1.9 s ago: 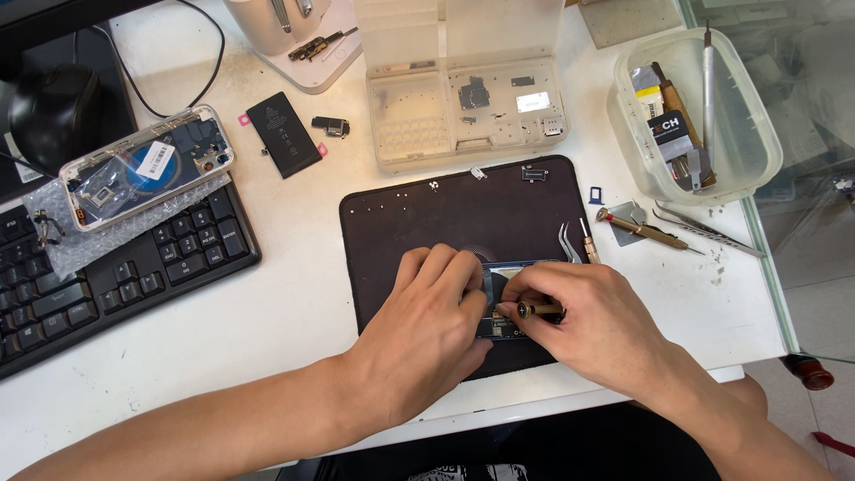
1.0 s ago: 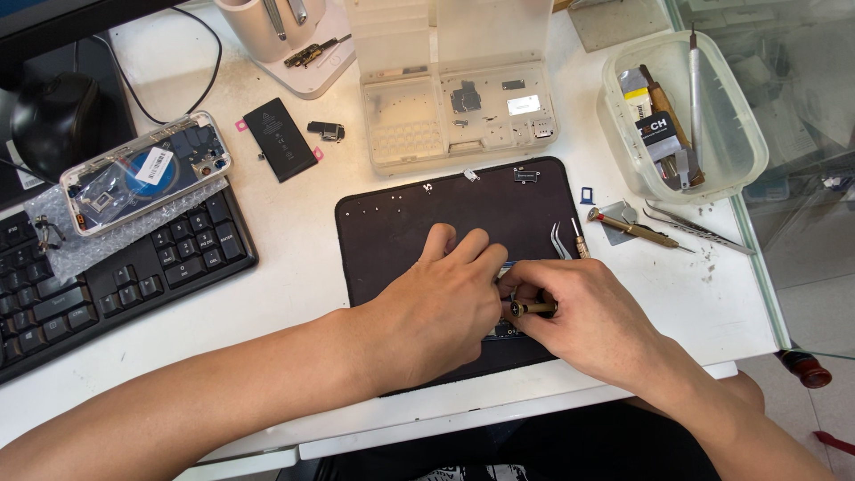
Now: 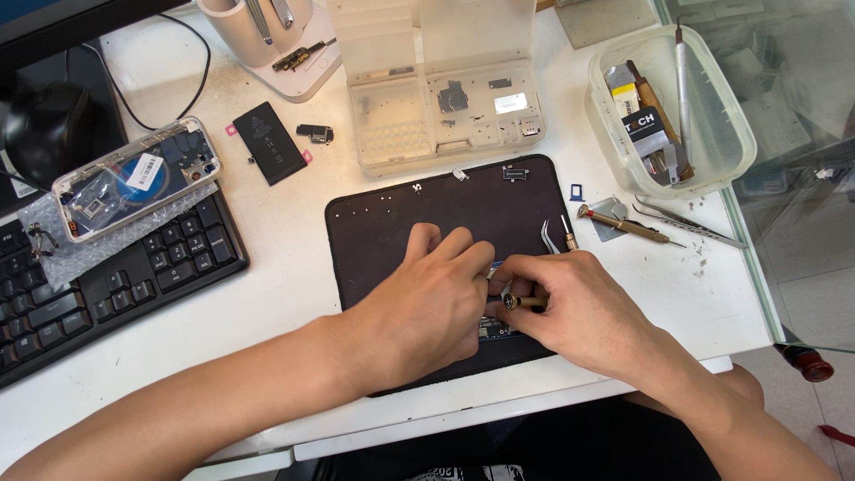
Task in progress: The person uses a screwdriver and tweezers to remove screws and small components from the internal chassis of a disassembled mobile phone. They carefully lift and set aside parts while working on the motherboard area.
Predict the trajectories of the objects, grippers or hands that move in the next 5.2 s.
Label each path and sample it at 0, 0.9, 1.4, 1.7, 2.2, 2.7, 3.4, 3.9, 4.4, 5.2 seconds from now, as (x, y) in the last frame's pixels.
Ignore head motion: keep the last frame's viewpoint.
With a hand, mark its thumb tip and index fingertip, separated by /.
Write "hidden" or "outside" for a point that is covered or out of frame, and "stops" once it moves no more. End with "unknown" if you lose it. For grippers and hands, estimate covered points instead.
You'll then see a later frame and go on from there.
brass-handled pry tool: (524, 302) (528, 315) (522, 311) (509, 320) (513, 332) (522, 314) (511, 306) (518, 306) (511, 313) (519, 316)
opened blue phone chassis: (492, 302) (488, 294) (487, 296) (488, 294) (484, 294) (484, 296) (483, 296) (485, 297) (477, 299) (463, 306)
left hand: (462, 335)/(456, 318) (470, 347)/(458, 320) (476, 351)/(456, 332) (472, 350)/(455, 319) (476, 355)/(453, 325) (475, 354)/(451, 320) (474, 357)/(450, 322) (475, 353)/(454, 317) (462, 359)/(458, 319) (414, 322)/(416, 286)
right hand: (494, 316)/(499, 291) (506, 344)/(495, 311) (499, 336)/(508, 312) (509, 340)/(505, 312) (514, 343)/(509, 317) (517, 335)/(505, 313) (506, 336)/(507, 311) (507, 333)/(500, 307) (495, 347)/(500, 312) (496, 351)/(503, 313)

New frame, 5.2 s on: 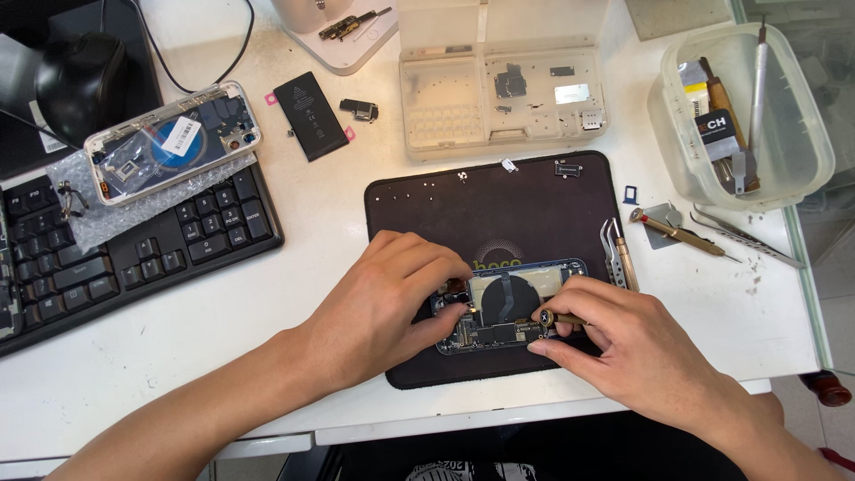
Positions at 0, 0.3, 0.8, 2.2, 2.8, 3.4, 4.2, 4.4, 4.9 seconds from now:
brass-handled pry tool: (560, 319) (559, 320) (560, 319) (646, 306) (521, 303) (512, 311) (517, 311) (512, 312) hidden
opened blue phone chassis: (509, 306) (511, 305) (511, 305) (511, 302) (508, 300) (510, 298) (508, 302) (508, 302) (510, 286)
right hand: (533, 353)/(542, 314) (535, 355)/(543, 313) (539, 352)/(540, 314) (620, 296)/(607, 296) (495, 315)/(534, 254) (484, 320)/(512, 277) (494, 317)/(519, 277) (488, 318)/(512, 277) (489, 334)/(493, 325)

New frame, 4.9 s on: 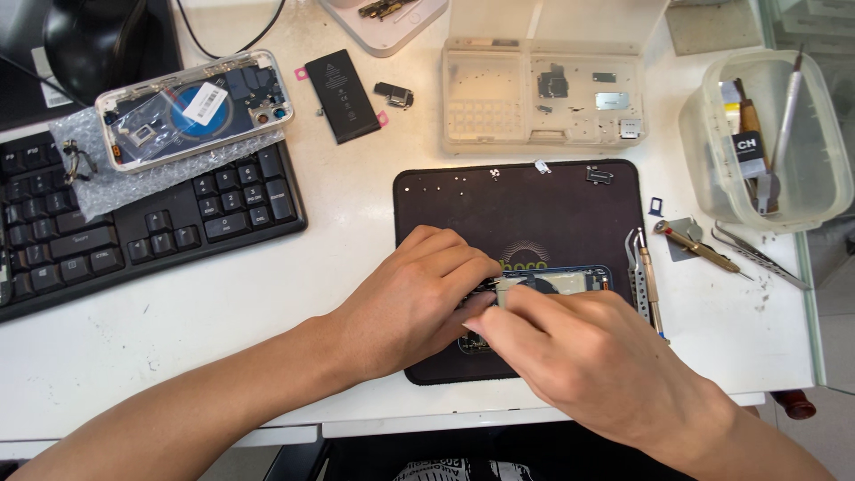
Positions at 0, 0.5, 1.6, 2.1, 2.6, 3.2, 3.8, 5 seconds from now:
brass-handled pry tool: hidden hidden (503, 306) (674, 253) hidden hidden hidden (592, 336)
opened blue phone chassis: (536, 291) (496, 329) (499, 329) (536, 318) (543, 320) (538, 319) (536, 316) (553, 308)
phone logic board: (505, 340) (505, 340) (505, 340) (505, 340) (505, 340) (505, 340) (505, 340) (555, 339)
left hand: (484, 314)/(491, 277) (478, 328)/(493, 285) (483, 315)/(491, 286) (488, 314)/(493, 284) (487, 315)/(494, 285) (489, 313)/(495, 286) (485, 310)/(492, 281) (538, 357)/(518, 318)
right hand: (510, 338)/(517, 329) (521, 341)/(488, 310) (513, 345)/(487, 279) (671, 263)/(687, 247) (626, 139)/(618, 102) (595, 141)/(604, 133) (591, 298)/(583, 269) (565, 356)/(566, 329)

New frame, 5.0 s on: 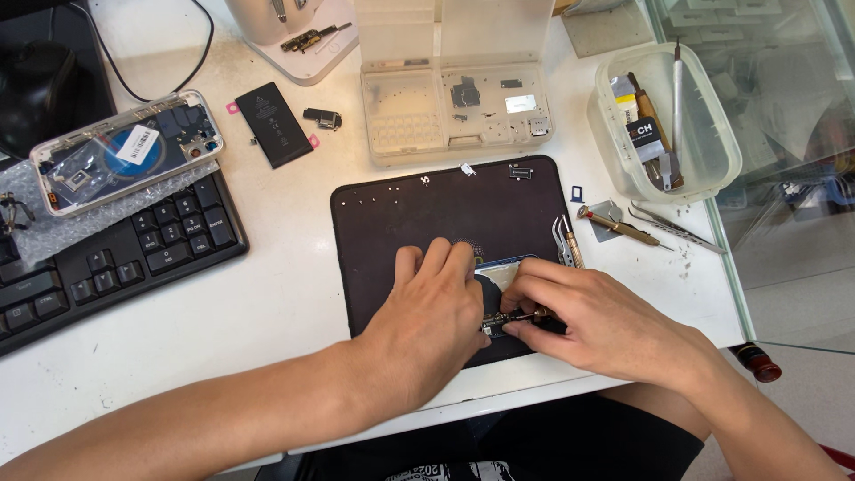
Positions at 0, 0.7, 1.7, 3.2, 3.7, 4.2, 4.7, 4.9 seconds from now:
opened blue phone chassis: (494, 294) (499, 292) (471, 310) stops
phone logic board: (497, 321) (502, 323) (464, 337) stops
left hand: (486, 341)/(465, 307) (467, 348)/(453, 324) (424, 381)/(440, 305) (412, 369)/(436, 351) (416, 365)/(439, 348) (419, 370)/(439, 350) (411, 367)/(436, 350) (411, 366)/(436, 352)

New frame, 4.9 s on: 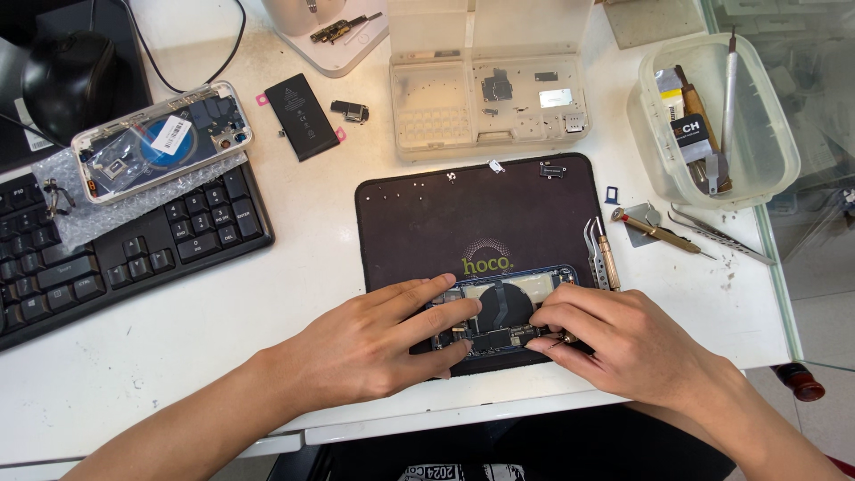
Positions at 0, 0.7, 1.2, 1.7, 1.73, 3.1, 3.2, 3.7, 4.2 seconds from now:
left hand: (436, 363)/(462, 351) (443, 374)/(442, 344) (436, 360)/(450, 346) (448, 372)/(447, 343) (449, 372)/(449, 343) (440, 364)/(450, 347) (444, 363)/(453, 349) (444, 371)/(460, 324) (446, 371)/(456, 328)

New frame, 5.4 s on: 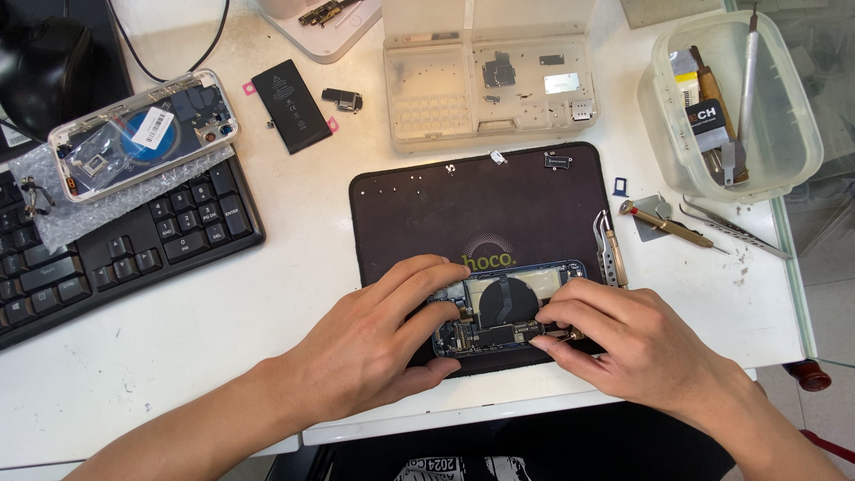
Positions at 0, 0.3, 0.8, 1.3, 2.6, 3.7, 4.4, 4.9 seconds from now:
left hand: (454, 370)/(450, 316) (452, 371)/(451, 318) (455, 373)/(454, 319) (457, 376)/(460, 339) (466, 370)/(462, 357) (463, 375)/(463, 292) (465, 378)/(461, 321) (461, 377)/(455, 321)

